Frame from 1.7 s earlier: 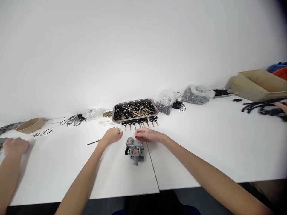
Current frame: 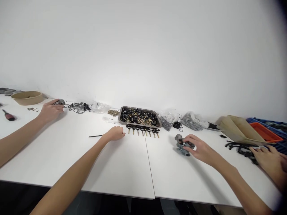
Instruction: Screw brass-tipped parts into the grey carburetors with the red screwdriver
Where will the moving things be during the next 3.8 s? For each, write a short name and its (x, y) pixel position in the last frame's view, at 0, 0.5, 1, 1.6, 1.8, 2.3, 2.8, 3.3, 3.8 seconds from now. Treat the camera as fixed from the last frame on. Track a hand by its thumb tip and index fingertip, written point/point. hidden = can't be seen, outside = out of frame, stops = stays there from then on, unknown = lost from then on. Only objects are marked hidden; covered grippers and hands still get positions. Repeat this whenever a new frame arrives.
grey carburetor: (184, 146) (204, 149) (222, 152) (213, 146) hidden hidden hidden hidden hidden
grey carburetor: (60, 103) (60, 103) (60, 103) (60, 103) (60, 103) (60, 103) (61, 104) (63, 107) (112, 123)
left hand: (124, 133)/(120, 137) (124, 133)/(120, 137) (124, 133)/(120, 137) (120, 131)/(122, 131) (120, 130)/(122, 130) (84, 103)/(83, 100) (68, 108)/(65, 104) (63, 108)/(59, 104) (105, 119)/(103, 116)

